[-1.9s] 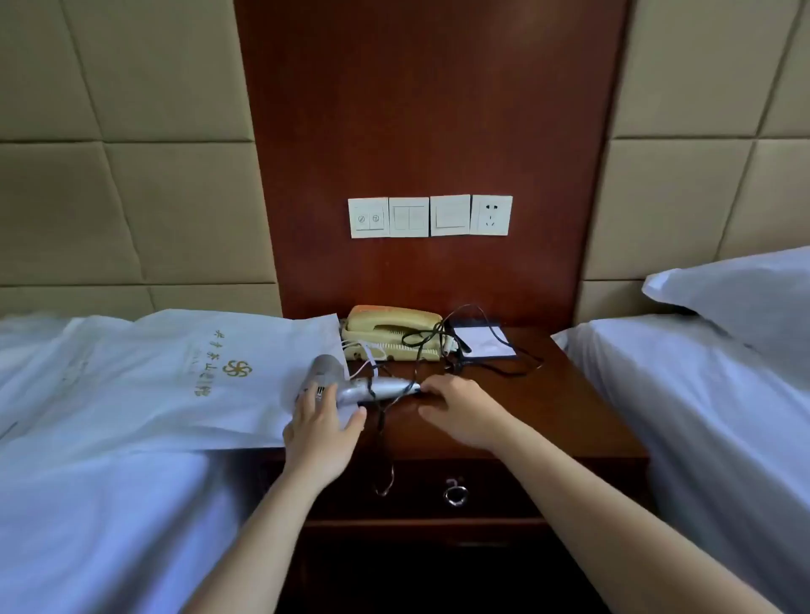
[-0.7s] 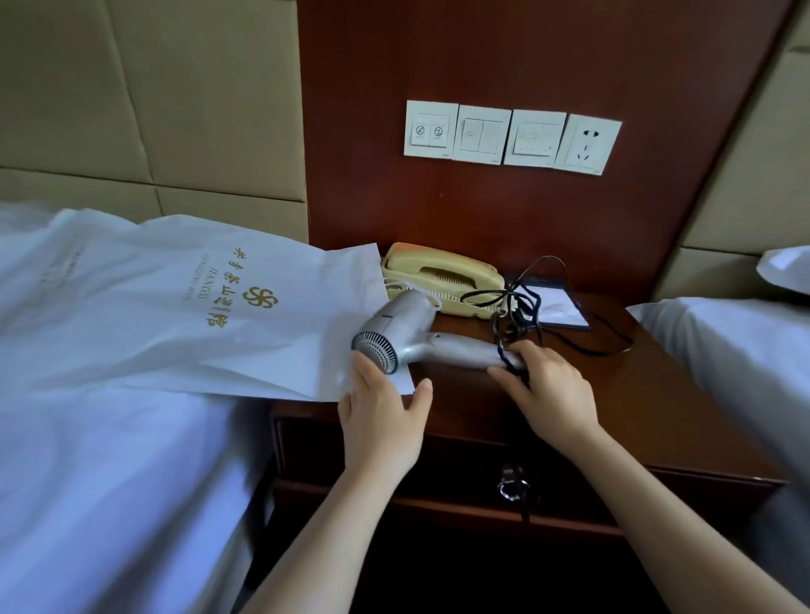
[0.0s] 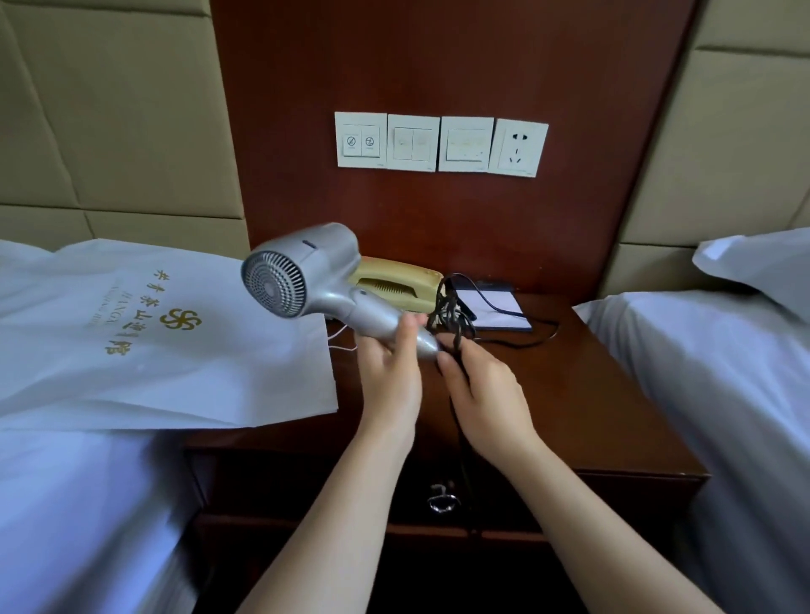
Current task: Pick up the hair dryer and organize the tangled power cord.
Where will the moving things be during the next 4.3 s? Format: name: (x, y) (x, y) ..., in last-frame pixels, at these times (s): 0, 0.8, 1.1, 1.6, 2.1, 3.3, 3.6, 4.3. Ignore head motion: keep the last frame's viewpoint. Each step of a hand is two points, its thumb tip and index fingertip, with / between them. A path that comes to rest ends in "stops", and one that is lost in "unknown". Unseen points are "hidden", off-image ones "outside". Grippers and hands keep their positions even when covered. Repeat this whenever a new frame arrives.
silver hair dryer: (329, 289) (302, 313) (319, 314) (264, 307) (247, 315) (256, 337) (259, 321) (271, 292)
black power cord: (453, 319) (435, 348) (431, 346) (428, 376) (451, 368) (410, 373) (424, 378) (438, 382)
left hand: (406, 315)/(397, 308) (336, 328)/(347, 348) (350, 323)/(363, 342) (311, 322)/(316, 341) (294, 335)/(294, 352) (313, 338)/(322, 356) (313, 329)/(323, 346) (315, 326)/(307, 340)
right hand: (438, 347)/(436, 341) (469, 410)/(475, 339) (418, 410)/(398, 380) (428, 418)/(460, 429) (475, 385)/(483, 373) (390, 416)/(397, 432) (440, 362)/(461, 431) (462, 366)/(473, 389)

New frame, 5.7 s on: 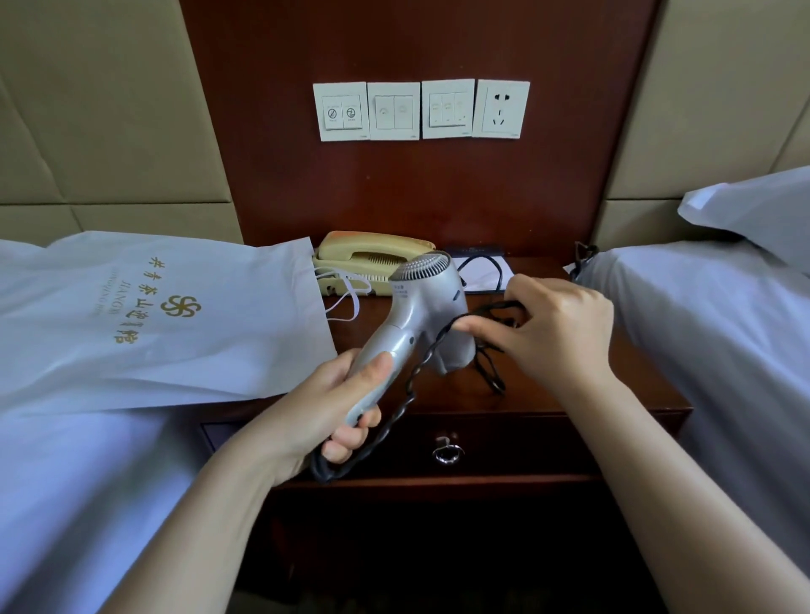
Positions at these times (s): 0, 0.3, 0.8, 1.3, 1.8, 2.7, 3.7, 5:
silver hair dryer: (415, 317) (449, 358) (483, 397) (393, 266) (335, 259) (403, 280) (403, 304) (459, 328)
black power cord: (445, 334) (436, 329) (452, 333) (459, 334) (433, 345) (389, 328) (444, 315) (371, 391)
left hand: (401, 352)/(404, 365) (445, 410)/(422, 400) (405, 381)/(394, 430) (337, 308)/(378, 345) (341, 316)/(337, 321) (375, 327)/(360, 356) (339, 335)/(354, 348) (380, 352)/(376, 399)
right hand: (453, 314)/(521, 320) (436, 305)/(512, 315) (471, 294)/(517, 318) (468, 316)/(478, 350) (440, 351)/(470, 375) (374, 321)/(400, 331) (447, 343)/(478, 329) (495, 322)/(498, 327)

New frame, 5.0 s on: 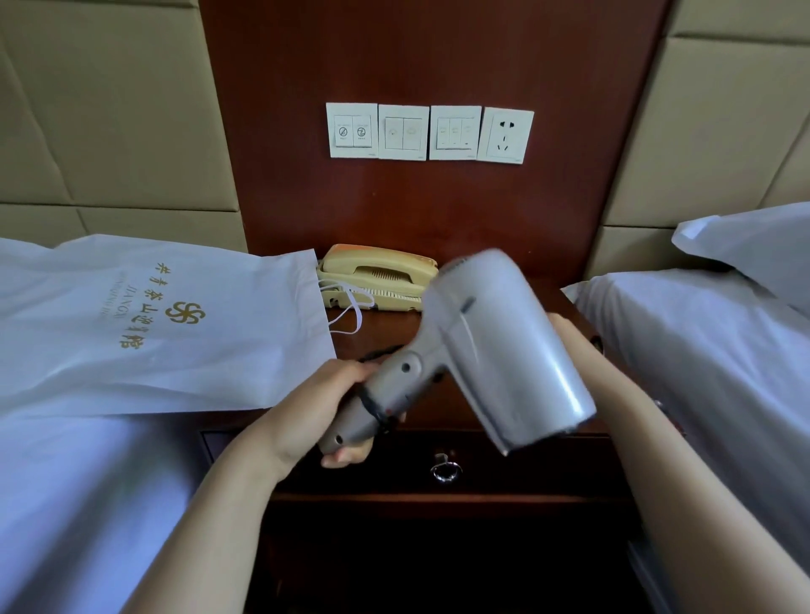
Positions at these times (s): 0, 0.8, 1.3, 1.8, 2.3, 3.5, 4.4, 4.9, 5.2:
silver hair dryer: (463, 347) (350, 288) (429, 313) (429, 316) (395, 312) (376, 298) (413, 284) (392, 290) (390, 285)
black power cord: (375, 405) (401, 372) (408, 364) (407, 372) (404, 367) (435, 384) (439, 387) (428, 390) (459, 376)
left hand: (385, 367)/(380, 414) (312, 350)/(340, 354) (431, 381)/(394, 376) (380, 372)/(392, 374) (370, 334)/(361, 372) (353, 323)/(362, 348) (405, 322)/(399, 336) (377, 328)/(365, 339) (374, 334)/(360, 334)
right hand: (498, 342)/(501, 347) (424, 372)/(427, 374) (422, 339)/(426, 346) (390, 368)/(387, 366) (418, 342)/(435, 372) (476, 355)/(496, 366) (436, 338)/(435, 295) (420, 372)/(439, 400) (431, 354)/(437, 367)

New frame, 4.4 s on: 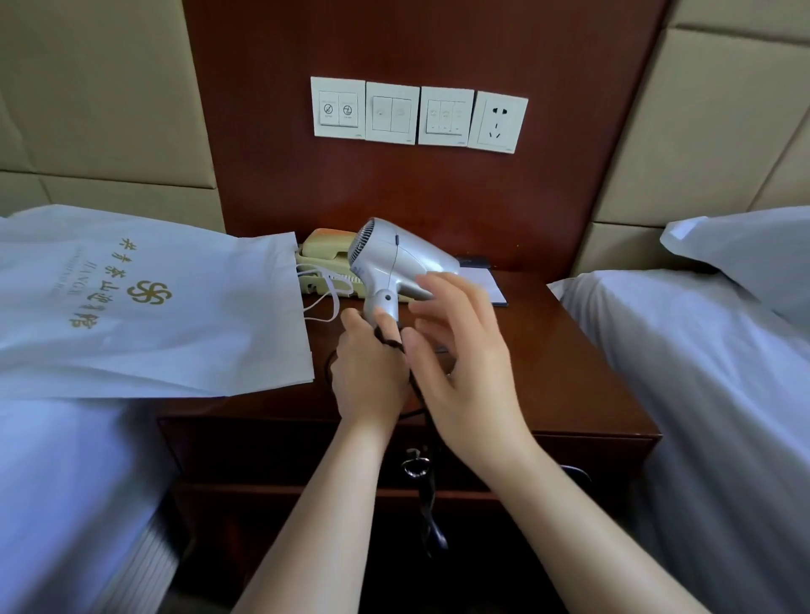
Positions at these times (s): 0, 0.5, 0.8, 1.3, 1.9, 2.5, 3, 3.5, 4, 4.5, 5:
silver hair dryer: (390, 271) (368, 276) (366, 270) (341, 272) (279, 278) (307, 289) (335, 282) (274, 285) (374, 317) (440, 366) (325, 261)
black power cord: (413, 380) (398, 383) (430, 369) (420, 351) (423, 326) (385, 389) (358, 363) (389, 349) (424, 297) (383, 345) (393, 339)
left hand: (379, 310)/(374, 325) (351, 316)/(339, 327) (347, 322)/(333, 322) (316, 315)/(307, 321) (263, 307)/(273, 338) (297, 335)/(301, 352) (331, 322)/(348, 322) (270, 307)/(292, 335) (330, 335)/(340, 361) (380, 370)/(399, 421) (298, 298)/(340, 321)
right hand: (407, 328)/(408, 281) (391, 364)/(409, 393) (403, 345)/(406, 358) (420, 328)/(432, 372) (507, 298)/(532, 342) (441, 365)/(460, 379) (359, 399)/(370, 416) (428, 353)/(449, 382) (507, 247)/(494, 293) (508, 287)/(497, 326) (457, 356)/(458, 383)

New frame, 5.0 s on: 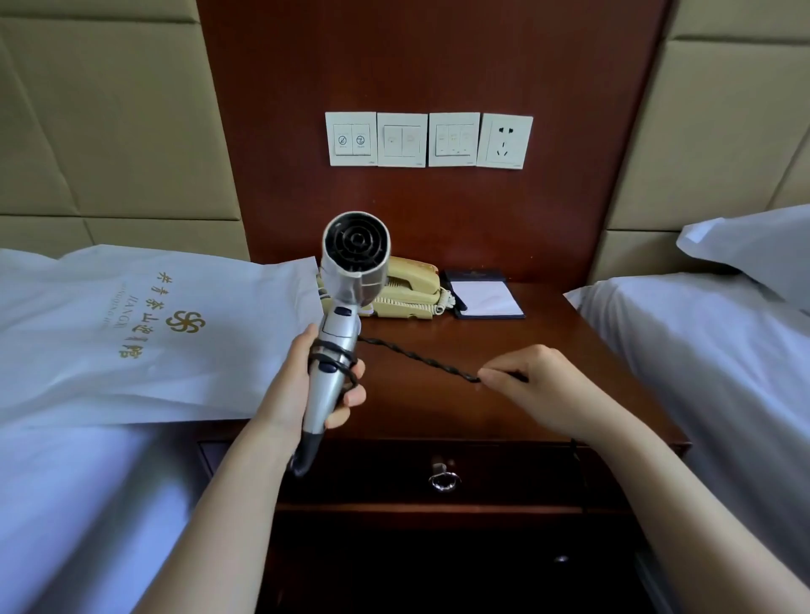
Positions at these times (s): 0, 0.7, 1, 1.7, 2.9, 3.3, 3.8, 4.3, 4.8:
silver hair dryer: (348, 286) (398, 315) (419, 312) (386, 313) (366, 306) (336, 311) (407, 328) (429, 331) (446, 391)
black power cord: (415, 357) (408, 348) (394, 358) (392, 357) (413, 355) (385, 388) (385, 374) (401, 368) (430, 338)
left hand: (324, 322)/(365, 342) (396, 377)/(371, 358) (425, 359)/(399, 380) (362, 347)/(369, 350) (355, 327)/(379, 357) (355, 347)/(349, 361) (422, 386)/(381, 362) (400, 358)/(396, 367) (394, 379)/(369, 418)
right hand: (478, 371)/(481, 397) (432, 321)/(467, 353) (398, 321)/(429, 360) (407, 341)/(445, 375) (466, 345)/(491, 384) (417, 415)/(429, 442) (396, 356)/(416, 386) (432, 352)/(474, 376) (480, 293)/(511, 335)

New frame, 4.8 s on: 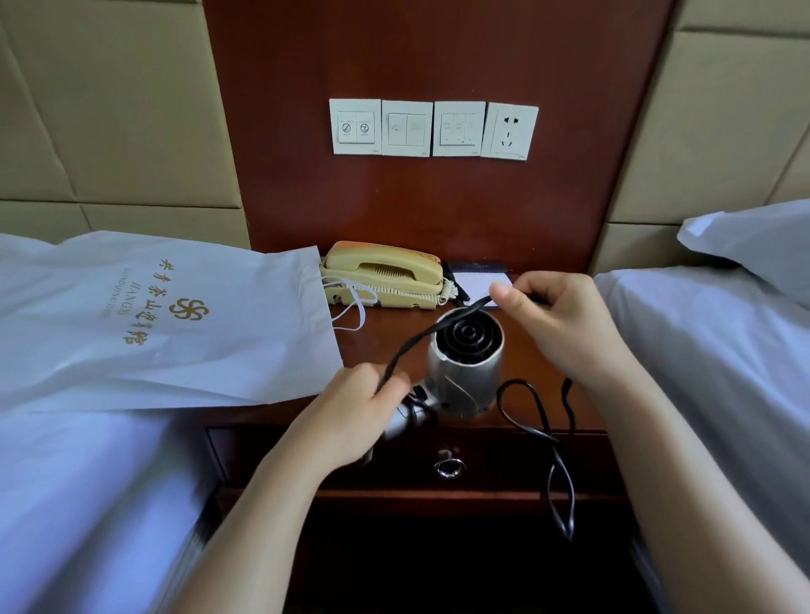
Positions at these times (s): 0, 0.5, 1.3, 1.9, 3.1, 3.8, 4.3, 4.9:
silver hair dryer: (456, 377) (485, 386) (335, 307) (392, 318) (469, 377) (519, 383) (330, 291) (399, 316)
black power cord: (440, 325) (431, 411) (381, 362) (392, 365) (441, 353) (458, 408) (362, 350) (383, 362)
left hand: (403, 366)/(379, 404) (429, 373)/(440, 421) (339, 318)/(360, 347) (421, 388)/(388, 338) (419, 373)/(405, 405) (447, 381)/(449, 423) (314, 339)/(352, 342) (359, 341)/(356, 377)
right hand: (491, 280)/(521, 322) (509, 299)/(535, 341) (424, 394)/(438, 426) (418, 374)/(455, 399) (487, 323)/(533, 344) (529, 356)/(514, 354) (407, 386)/(405, 409) (386, 373)/(422, 393)

